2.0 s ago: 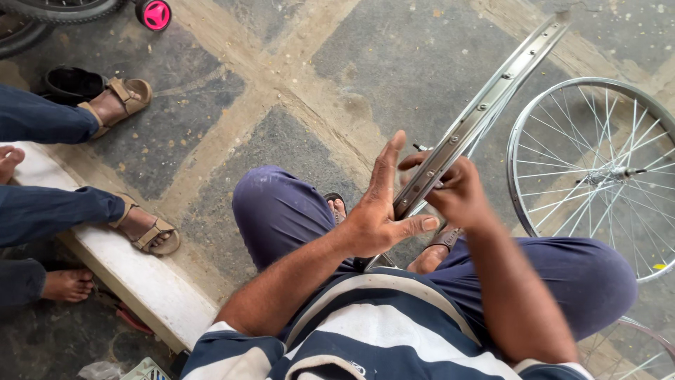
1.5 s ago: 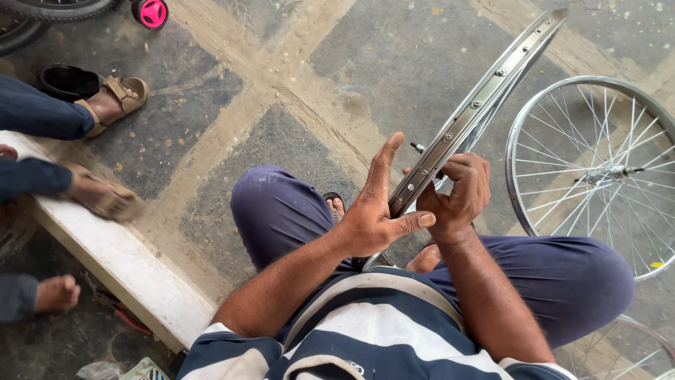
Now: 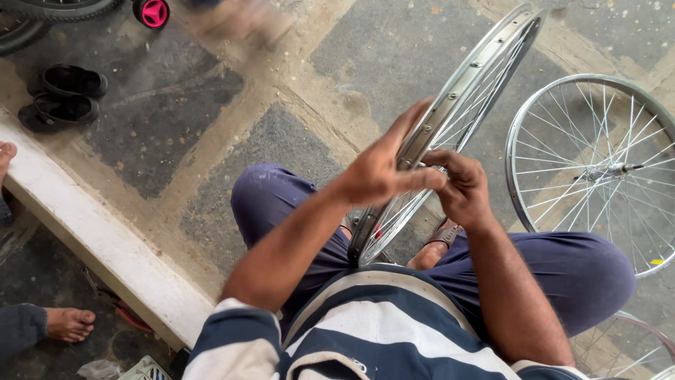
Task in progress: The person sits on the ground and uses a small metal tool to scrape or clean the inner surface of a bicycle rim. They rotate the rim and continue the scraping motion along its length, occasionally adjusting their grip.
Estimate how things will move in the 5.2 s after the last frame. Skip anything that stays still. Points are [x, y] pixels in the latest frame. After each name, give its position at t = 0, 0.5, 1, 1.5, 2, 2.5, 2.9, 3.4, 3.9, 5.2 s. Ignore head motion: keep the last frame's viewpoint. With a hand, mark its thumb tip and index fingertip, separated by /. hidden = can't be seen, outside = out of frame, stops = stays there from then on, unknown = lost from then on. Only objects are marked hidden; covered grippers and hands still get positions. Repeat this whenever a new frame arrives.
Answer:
silver spoked bicycle wheel: [447, 137] [453, 136] [455, 135] [455, 136] [457, 141] [458, 140] [449, 146] [449, 136] [453, 144] [466, 146]
small metal tool: [439, 171] [453, 155] [448, 158] [453, 167] [457, 166] [446, 173] [453, 174] [452, 154] [456, 165] hidden
left hand: [437, 184]/[427, 101] [413, 213]/[402, 129] [417, 215]/[394, 133] [421, 217]/[398, 137] [421, 220]/[398, 137] [419, 222]/[395, 141] [452, 156]/[446, 77] [414, 208]/[418, 125] [426, 211]/[406, 124] [431, 218]/[417, 135]
right hand: [425, 179]/[420, 167] [445, 160]/[442, 146] [438, 165]/[440, 125] [430, 137]/[447, 146] [430, 172]/[440, 140] [415, 151]/[428, 143] [427, 169]/[433, 165] [454, 153]/[457, 143] [438, 171]/[434, 145] [430, 152]/[430, 139]

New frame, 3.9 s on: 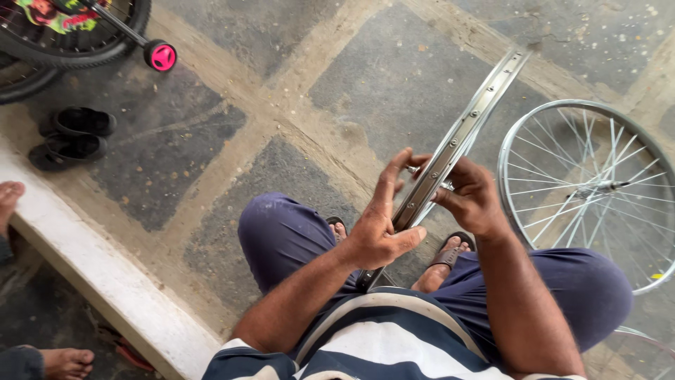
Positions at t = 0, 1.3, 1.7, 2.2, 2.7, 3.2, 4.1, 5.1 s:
silver spoked bicycle wheel: [442, 167] [455, 169] [453, 161] [446, 165] [445, 173] [456, 175] [449, 173] [450, 172]
small metal tool: [446, 187] hidden [454, 186] [455, 191] [456, 197] [458, 203] hidden [457, 197]
left hand: [420, 231]/[398, 149] [426, 237]/[408, 159] [422, 234]/[401, 157] [450, 177]/[451, 93] [421, 233]/[414, 153] [437, 240]/[423, 157] [421, 246]/[405, 166] [429, 243]/[406, 167]
right hand: [429, 193]/[425, 168] [422, 175]/[421, 163] [422, 176]/[445, 172] [451, 173]/[449, 182] [462, 168]/[450, 156] [436, 189]/[458, 189] [450, 195]/[434, 178] [425, 203]/[427, 180]

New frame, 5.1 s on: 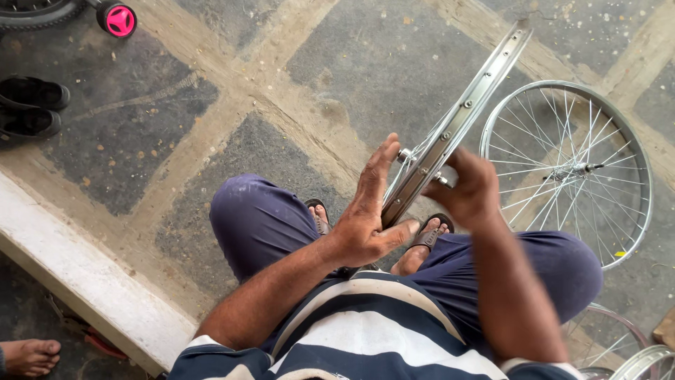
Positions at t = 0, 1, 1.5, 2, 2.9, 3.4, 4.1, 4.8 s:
small metal tool: [445, 177] [426, 175] [439, 171] [442, 183] [435, 195] [436, 178] [445, 186] [445, 177]
left hand: [414, 225]/[393, 145] [429, 194]/[409, 105] [408, 212]/[415, 133] [422, 218]/[400, 136] [461, 177]/[454, 87] [406, 225]/[401, 142] [415, 230]/[400, 145] [402, 222]/[407, 144]
right hand: [412, 183]/[414, 160] [423, 181]/[420, 164] [440, 189]/[449, 174] [408, 174]/[430, 160] [415, 187]/[434, 173] [437, 178]/[427, 161] [407, 166]/[439, 173] [438, 183]/[441, 168]

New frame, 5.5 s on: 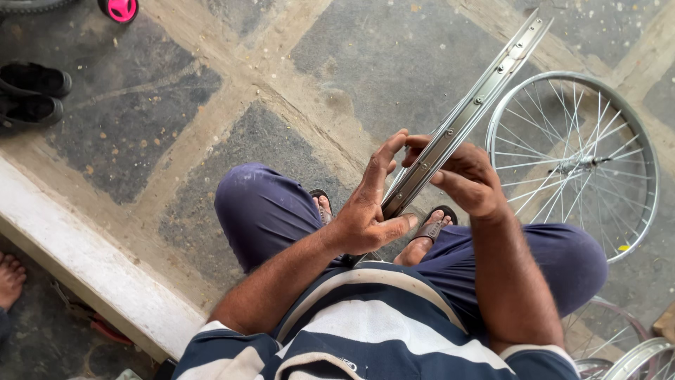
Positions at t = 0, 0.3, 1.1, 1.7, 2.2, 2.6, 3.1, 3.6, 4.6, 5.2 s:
silver spoked bicycle wheel: [443, 140] [441, 140] [444, 147] [436, 143] [415, 160] [438, 141] [441, 143] [446, 143] [438, 139] [444, 142]
small metal tool: [442, 174] [439, 176] hidden hidden [423, 175] [429, 179] [439, 183] hidden hidden [441, 184]
left hand: [409, 222]/[394, 138] [408, 220]/[395, 137] [422, 215]/[400, 135] [412, 202]/[390, 120] [398, 192]/[404, 114] [407, 217]/[396, 134] [418, 222]/[404, 142] [415, 224]/[397, 140] [414, 219]/[393, 138] [421, 220]/[399, 138]
right hand: [435, 182]/[419, 149] [412, 155]/[436, 169] [409, 170]/[404, 144] [403, 158]/[411, 132] [426, 180]/[425, 168] [434, 162]/[418, 148] [409, 168]/[430, 170] [427, 182]/[416, 156] [430, 177]/[419, 160] [408, 167]/[437, 167]

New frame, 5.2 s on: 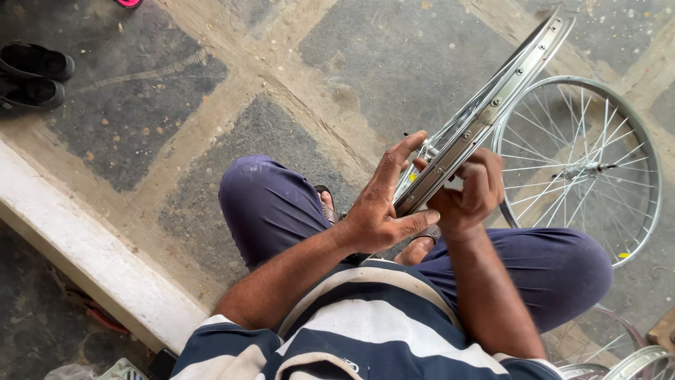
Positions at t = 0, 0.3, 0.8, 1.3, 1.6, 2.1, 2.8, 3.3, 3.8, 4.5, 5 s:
silver spoked bicycle wheel: [459, 140] [453, 137] [457, 136] [454, 137] [456, 136] [452, 136] [450, 130] [440, 126] [448, 129] [454, 136] [456, 133]
small metal tool: [454, 183] [453, 182] [453, 180] [456, 170] [450, 180] [446, 175] [440, 168] [444, 162] [447, 169] [451, 179] hidden
left hand: [434, 218]/[415, 135] [431, 215]/[411, 136] [429, 217]/[412, 137] [429, 216]/[409, 136] [430, 220]/[414, 139] [427, 215]/[407, 136] [439, 198]/[428, 107] [405, 209]/[413, 128] [411, 215]/[405, 133] [418, 219]/[408, 135] [419, 221]/[407, 138]
right hand: [420, 165]/[450, 165] [442, 169]/[429, 146] [424, 165]/[446, 163] [421, 186]/[426, 156] [413, 168]/[442, 166] [445, 170]/[426, 149] [440, 177]/[437, 159] [440, 172]/[446, 157] [435, 179]/[424, 143] [411, 154]/[438, 163] [453, 180]/[425, 157]

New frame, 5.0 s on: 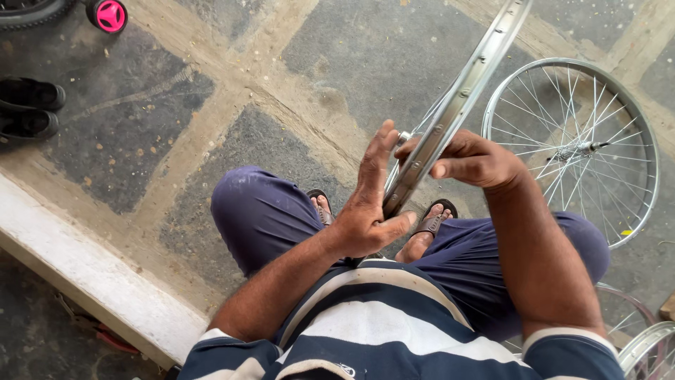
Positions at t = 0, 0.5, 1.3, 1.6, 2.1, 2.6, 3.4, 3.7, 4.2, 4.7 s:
silver spoked bicycle wheel: [440, 127] [443, 125] [424, 141] [435, 131] [442, 127] [445, 133] [436, 128] [434, 128] [433, 135] [438, 136]
small metal tool: hidden hidden hidden [437, 159] [440, 167] [444, 175] [439, 172] [439, 170] [440, 166] [438, 177]
left hand: [410, 217]/[390, 136] [407, 217]/[388, 139] [432, 167]/[433, 72] [404, 212]/[402, 135] [405, 217]/[390, 132] stops
right hand: [441, 174]/[412, 152] [407, 182]/[397, 153] [423, 172]/[433, 158] [428, 157]/[424, 145] [420, 167]/[412, 149] [411, 162]/[434, 160] [414, 158]/[424, 155] [425, 168]/[412, 138] [425, 167]/[422, 151] [409, 160]/[434, 160]

